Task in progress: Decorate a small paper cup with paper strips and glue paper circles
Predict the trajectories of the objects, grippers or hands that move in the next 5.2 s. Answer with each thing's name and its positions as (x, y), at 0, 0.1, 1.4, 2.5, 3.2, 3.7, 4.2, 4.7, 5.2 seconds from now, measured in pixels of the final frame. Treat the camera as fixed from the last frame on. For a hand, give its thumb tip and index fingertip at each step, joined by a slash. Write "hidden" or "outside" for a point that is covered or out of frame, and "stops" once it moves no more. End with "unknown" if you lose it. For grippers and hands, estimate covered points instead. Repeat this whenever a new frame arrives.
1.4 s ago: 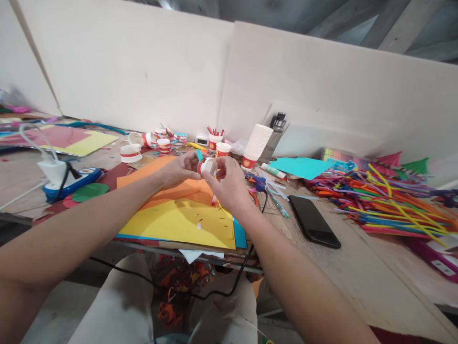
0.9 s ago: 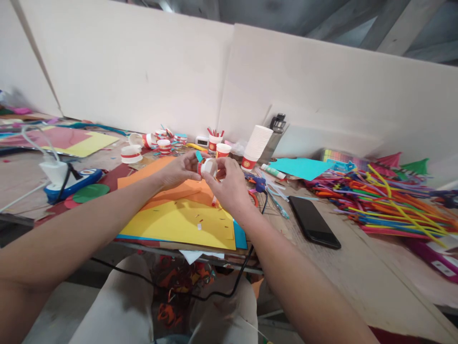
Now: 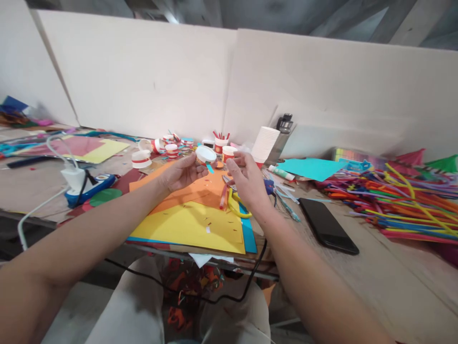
small cut-down paper cup with blue strip: (206, 156) (204, 154) (215, 169) (215, 171) stops
left hand: (198, 151)/(208, 154) (196, 149)/(208, 153) (210, 167)/(218, 169) (211, 169)/(217, 171) (214, 170)/(217, 174) (213, 172)/(217, 174) (215, 178)/(219, 173) (215, 179)/(219, 173) (217, 187)/(220, 163)
right hand: (227, 159)/(229, 155) (225, 160)/(227, 159) (213, 169)/(218, 170) (212, 171)/(218, 174) (213, 172)/(221, 175) (213, 173)/(220, 177) (214, 173)/(219, 176) (213, 174)/(219, 174) (215, 180)/(216, 163)

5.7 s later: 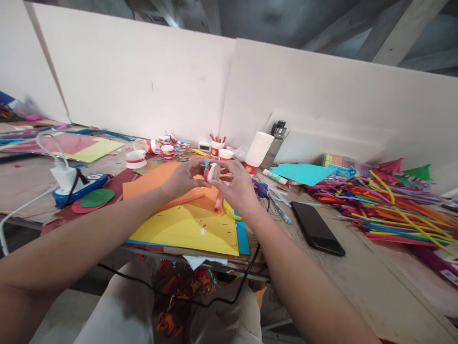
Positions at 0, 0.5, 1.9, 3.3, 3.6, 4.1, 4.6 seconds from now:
small cut-down paper cup with blue strip: (211, 173) (212, 172) (203, 157) (214, 177) (211, 172) stops
left hand: (213, 189)/(217, 165) (213, 188)/(216, 162) (198, 154)/(209, 156) (214, 180)/(221, 165) (211, 178)/(215, 161) (211, 183)/(212, 162) (208, 175)/(214, 159)
right hand: (211, 181)/(213, 165) (211, 180)/(211, 161) (223, 165)/(220, 162) (220, 171)/(213, 168) (208, 180)/(211, 159) (208, 178)/(213, 162) (209, 177)/(212, 158)

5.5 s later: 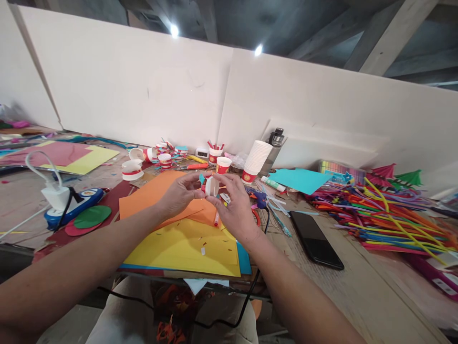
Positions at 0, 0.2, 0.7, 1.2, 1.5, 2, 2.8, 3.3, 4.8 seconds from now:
small cut-down paper cup with blue strip: (210, 187) (210, 182) (202, 176) (214, 189) (211, 192) (210, 192) (184, 174) (196, 195) (198, 200)
left hand: (207, 194)/(211, 174) (202, 181)/(210, 171) (195, 167)/(208, 172) (210, 188)/(217, 184) (214, 189)/(212, 190) (215, 190)/(213, 189) (187, 167)/(189, 169) (203, 195)/(203, 187) (200, 179)/(197, 187)
right hand: (209, 195)/(211, 175) (207, 197)/(215, 170) (222, 184)/(220, 174) (219, 188)/(219, 181) (216, 191)/(215, 186) (213, 191)/(213, 191) (225, 184)/(222, 198) (229, 183)/(227, 190) (227, 145)/(226, 143)

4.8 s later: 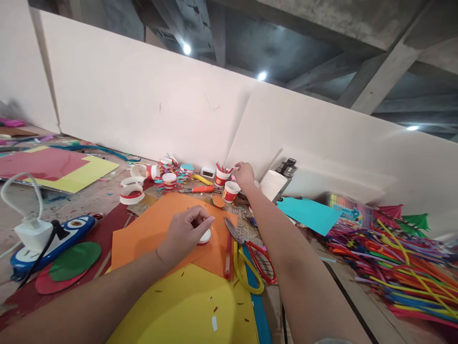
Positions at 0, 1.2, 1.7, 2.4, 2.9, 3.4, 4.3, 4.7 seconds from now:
red paper strip: (230, 171) (232, 169) (232, 166) (220, 237) (213, 223) (228, 225) (237, 240) (237, 238)
left hand: (213, 219)/(207, 227) (215, 220)/(208, 229) (208, 208)/(206, 212) (229, 239)/(227, 247) (223, 226)/(228, 229) (239, 230)/(236, 230) (249, 252)/(243, 249) (245, 247)/(239, 251)
right hand: (236, 170)/(235, 167) (246, 161)/(242, 161) (248, 158)/(245, 158) (248, 212)/(249, 207) (219, 242)/(208, 237) (226, 241)/(227, 244) (239, 233)/(246, 222) (240, 229)/(238, 226)

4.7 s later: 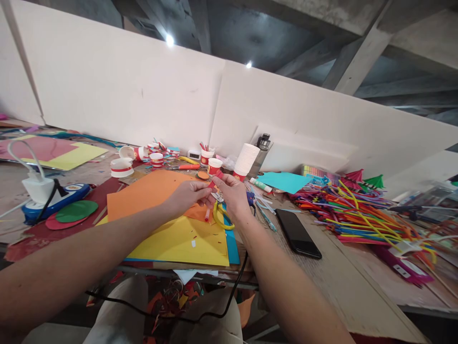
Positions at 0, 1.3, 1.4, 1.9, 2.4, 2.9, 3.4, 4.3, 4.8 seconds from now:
red paper strip: (212, 185) (211, 184) (210, 182) (205, 175) (198, 182) (198, 186) (208, 182) (208, 190) (209, 190)
left hand: (217, 189)/(215, 197) (213, 187)/(211, 196) (211, 184)/(208, 194) (201, 172)/(197, 174) (197, 168)/(195, 170) (194, 167)/(195, 169) (204, 177)/(201, 179) (215, 192)/(210, 192) (215, 191)/(210, 192)
right hand: (213, 177)/(213, 179) (218, 174)/(217, 178) (219, 174)/(217, 178) (212, 180)/(212, 183) (203, 191)/(201, 196) (200, 193)/(199, 197) (216, 180)/(215, 181) (207, 187)/(209, 191) (209, 186)/(209, 191)

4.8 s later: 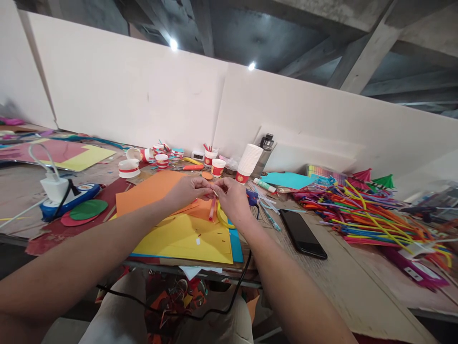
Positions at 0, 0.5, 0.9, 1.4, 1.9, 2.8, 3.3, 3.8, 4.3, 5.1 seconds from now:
red paper strip: (213, 189) (213, 189) (211, 186) (199, 181) (195, 183) (190, 177) stops
scissors with yellow and red handles: (223, 212) (223, 212) (223, 212) (223, 212) (222, 201) (198, 191) hidden hidden hidden hidden
left hand: (218, 190)/(214, 192) (214, 191)/(212, 193) (212, 191)/(211, 194) (205, 174)/(202, 179) (200, 172)/(200, 176) (191, 164)/(193, 168) (191, 164)/(192, 167) (195, 169)/(196, 174) (193, 167)/(193, 170) (193, 166)/(193, 171)
right hand: (213, 186)/(213, 190) (214, 186)/(213, 190) (215, 185)/(213, 190) (225, 206)/(226, 204) (226, 204)/(226, 193) (210, 187)/(212, 196) (207, 192)/(216, 205) (209, 190)/(219, 203) (207, 193)/(218, 204) (206, 194)/(218, 206)

